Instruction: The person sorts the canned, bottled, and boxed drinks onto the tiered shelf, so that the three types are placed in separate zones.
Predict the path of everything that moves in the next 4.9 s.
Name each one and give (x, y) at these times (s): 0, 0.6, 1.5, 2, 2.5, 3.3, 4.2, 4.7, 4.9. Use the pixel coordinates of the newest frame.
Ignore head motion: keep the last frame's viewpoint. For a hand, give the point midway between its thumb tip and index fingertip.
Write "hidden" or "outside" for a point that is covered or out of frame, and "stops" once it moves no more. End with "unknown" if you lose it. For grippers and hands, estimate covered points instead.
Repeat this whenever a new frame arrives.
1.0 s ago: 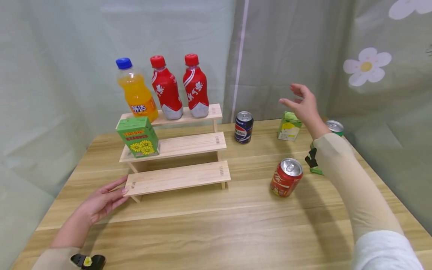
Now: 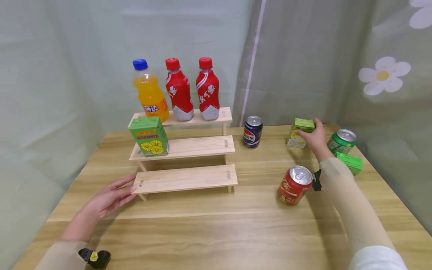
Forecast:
yellow and white pear juice carton: (300, 133) (300, 135) (297, 141) (295, 132) (289, 120) (249, 119) (209, 127) (193, 132) (189, 134)
right hand: (300, 124) (302, 131) (299, 134) (298, 122) (292, 109) (251, 106) (209, 115) (192, 120) (188, 123)

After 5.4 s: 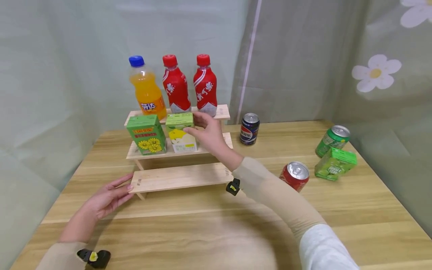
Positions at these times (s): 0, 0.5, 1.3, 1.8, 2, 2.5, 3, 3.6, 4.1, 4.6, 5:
green tea carton: (335, 164) (335, 164) (335, 164) (335, 164) (335, 164) (335, 164) (335, 164) (336, 164) (336, 164) (331, 165) (328, 153)
right hand: (180, 120) (177, 120) (192, 129) (229, 136) (246, 139) (288, 143) (326, 143) (340, 152) (340, 156) (334, 161) (331, 148)

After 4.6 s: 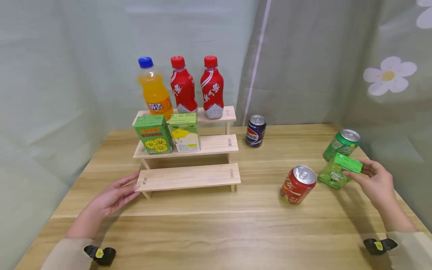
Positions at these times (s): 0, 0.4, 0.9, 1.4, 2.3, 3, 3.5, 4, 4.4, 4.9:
green tea carton: (339, 171) (336, 159) (311, 141) (271, 130) (222, 130) (217, 130) stops
right hand: (343, 166) (340, 153) (315, 133) (273, 119) (221, 118) (214, 118) (213, 116) (225, 115) (251, 121) (279, 142)

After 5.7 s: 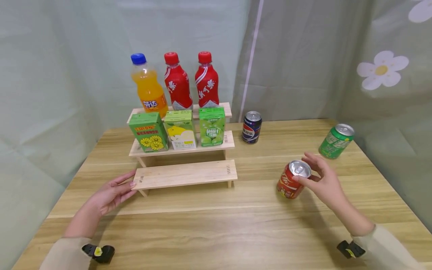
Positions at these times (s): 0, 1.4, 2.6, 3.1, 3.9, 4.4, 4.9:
red soda can: (293, 179) (284, 180) (215, 171) (179, 172) (158, 167) (148, 165) (148, 164)
right hand: (292, 166) (280, 175) (206, 166) (170, 166) (146, 163) (138, 160) (138, 160)

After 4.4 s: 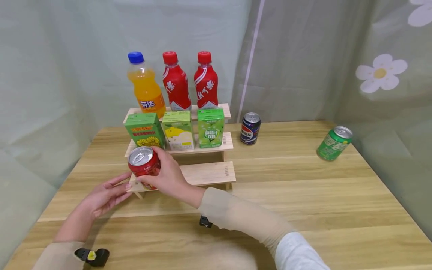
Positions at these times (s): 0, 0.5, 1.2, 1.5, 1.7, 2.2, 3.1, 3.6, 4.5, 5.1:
green soda can: (334, 143) (334, 143) (334, 143) (334, 143) (334, 143) (334, 143) (334, 143) (335, 145) (332, 145) (319, 147)
right hand: (134, 162) (134, 161) (161, 165) (185, 162) (205, 157) (264, 145) (339, 132) (336, 135) (331, 138) (319, 141)

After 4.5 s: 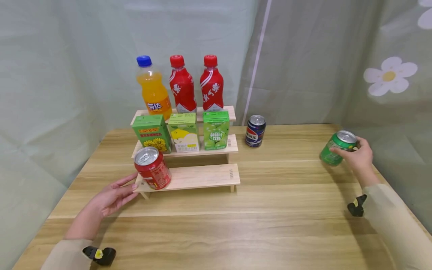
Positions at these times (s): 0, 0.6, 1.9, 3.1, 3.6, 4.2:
green soda can: (338, 149) (325, 151) (260, 162) (193, 166) (187, 165) (186, 165)
right hand: (338, 142) (325, 144) (254, 157) (184, 161) (178, 160) (179, 160)

